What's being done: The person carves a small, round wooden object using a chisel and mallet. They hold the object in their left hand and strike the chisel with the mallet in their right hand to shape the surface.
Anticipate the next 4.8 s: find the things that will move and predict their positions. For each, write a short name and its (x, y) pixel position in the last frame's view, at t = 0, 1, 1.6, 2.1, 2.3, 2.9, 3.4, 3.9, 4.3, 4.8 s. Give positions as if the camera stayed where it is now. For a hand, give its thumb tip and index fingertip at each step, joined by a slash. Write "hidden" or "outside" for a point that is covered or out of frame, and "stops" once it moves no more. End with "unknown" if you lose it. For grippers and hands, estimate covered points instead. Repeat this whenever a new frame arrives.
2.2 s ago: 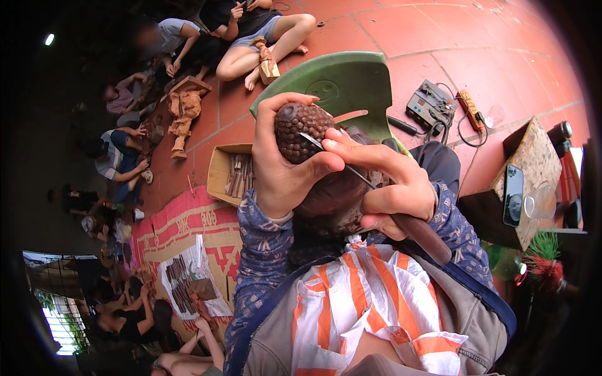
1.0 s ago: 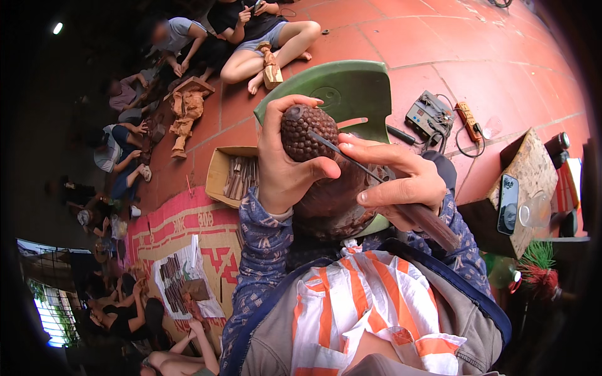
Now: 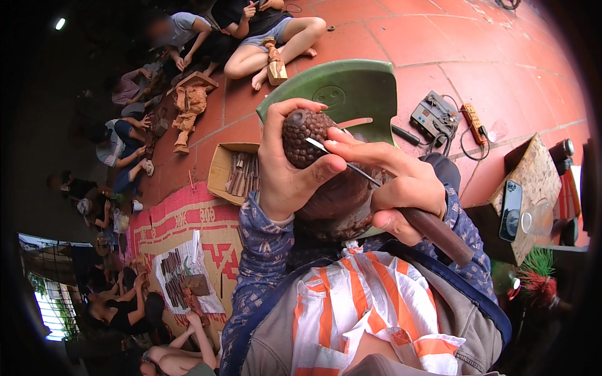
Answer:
wood-handled chisel: (397, 199) (459, 174) (406, 192) (447, 194) (439, 227) (452, 146) (434, 134) (437, 132) (448, 152) (421, 182)
left hand: (349, 166)/(310, 106) (351, 180)/(312, 105) (352, 183)/(316, 102) (335, 190)/(255, 110) (358, 225)/(354, 212) (336, 176)/(273, 134) (356, 175)/(287, 108) stops
right hand: (377, 231)/(376, 207) (447, 215)/(424, 169) (375, 217)/(391, 193) (468, 248)/(419, 185) (457, 266)/(392, 215) (384, 142)/(397, 137) (366, 131)/(382, 116) (356, 130)/(372, 122) (375, 140)/(388, 131) (357, 156)/(378, 147)

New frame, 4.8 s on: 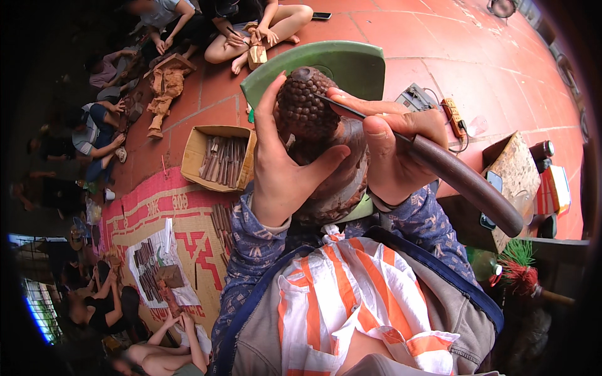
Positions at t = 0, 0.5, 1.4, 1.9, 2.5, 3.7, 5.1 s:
wood-handled chisel: (428, 152) (424, 157) (432, 124) (434, 147) (362, 198) (439, 113) (470, 95)
right hand: (362, 123)/(384, 116) (341, 119)/(367, 112) (369, 120)/(384, 116) (363, 125)/(383, 115) (327, 157)/(343, 150) (371, 102)/(389, 103) (422, 92)/(421, 97)

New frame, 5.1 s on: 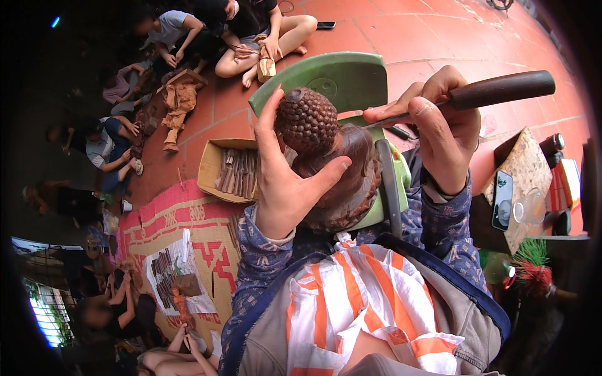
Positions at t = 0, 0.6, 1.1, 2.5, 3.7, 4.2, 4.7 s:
wood-handled chisel: (461, 98) (466, 162) (441, 232) (374, 187) (383, 185) (385, 168) (399, 169)
dark wooden mallet: (390, 188) (390, 188) hidden (447, 232) (450, 210) (455, 204) (470, 208)
left hand: (349, 159)/(280, 90) (331, 175)/(302, 135) (429, 242)/(433, 221) (387, 218)/(398, 193) (406, 217)/(421, 185) (415, 195)/(424, 165) (430, 188)/(446, 162)
right hand: (412, 101)/(413, 105) (486, 186)/(444, 149) (374, 216)/(374, 189) (407, 201)/(423, 195) (414, 167)/(428, 171) (407, 166)/(422, 169) (404, 177)/(419, 175)

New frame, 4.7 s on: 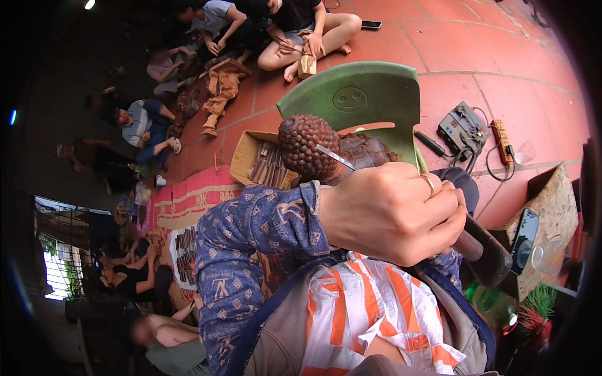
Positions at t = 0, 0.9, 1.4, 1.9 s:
dark wooden mallet: (484, 246) (500, 254) (496, 249) (493, 260)
left hand: (434, 228)/(455, 205) (445, 241)/(453, 196) (447, 216)/(462, 212) (440, 221)/(448, 217)
right hand: (424, 202)/(438, 202) (443, 204)/(455, 202) (446, 198)/(458, 207) (439, 206)/(453, 215)

